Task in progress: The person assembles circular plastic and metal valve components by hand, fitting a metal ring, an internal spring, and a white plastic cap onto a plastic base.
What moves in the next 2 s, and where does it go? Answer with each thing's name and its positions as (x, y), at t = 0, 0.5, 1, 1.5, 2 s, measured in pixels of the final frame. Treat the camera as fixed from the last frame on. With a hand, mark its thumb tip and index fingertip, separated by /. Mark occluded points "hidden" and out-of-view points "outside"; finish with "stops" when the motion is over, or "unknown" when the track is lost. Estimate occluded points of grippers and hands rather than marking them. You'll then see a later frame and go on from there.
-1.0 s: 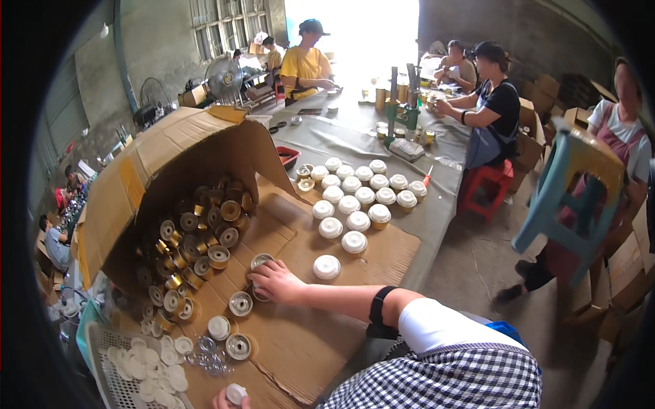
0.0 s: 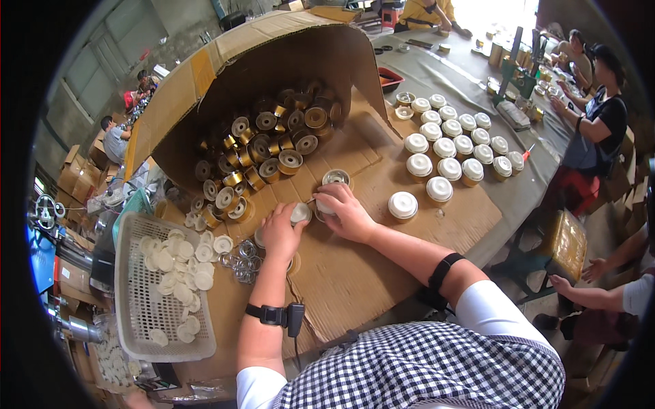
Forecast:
white plastic cap: (300, 213) (298, 215) (318, 230) (396, 185) (381, 193)
round gold-rimmed valve base: (302, 218) (301, 218) (319, 234) (397, 189) (382, 197)
round gold-rimmed valve base: (324, 212) (326, 212) (340, 225) (419, 185) (409, 192)
white plastic cap: (325, 203) (327, 186) (378, 184) (417, 182) (410, 188)
left hand: (305, 223)/(294, 205) (304, 221)/(294, 204) (327, 241)/(319, 221) (399, 197)/(393, 174) (217, 265)/(201, 253)
right hand: (326, 215)/(317, 193) (324, 191)/(320, 173) (342, 241)/(330, 219) (418, 195)/(411, 171) (319, 206)/(307, 185)

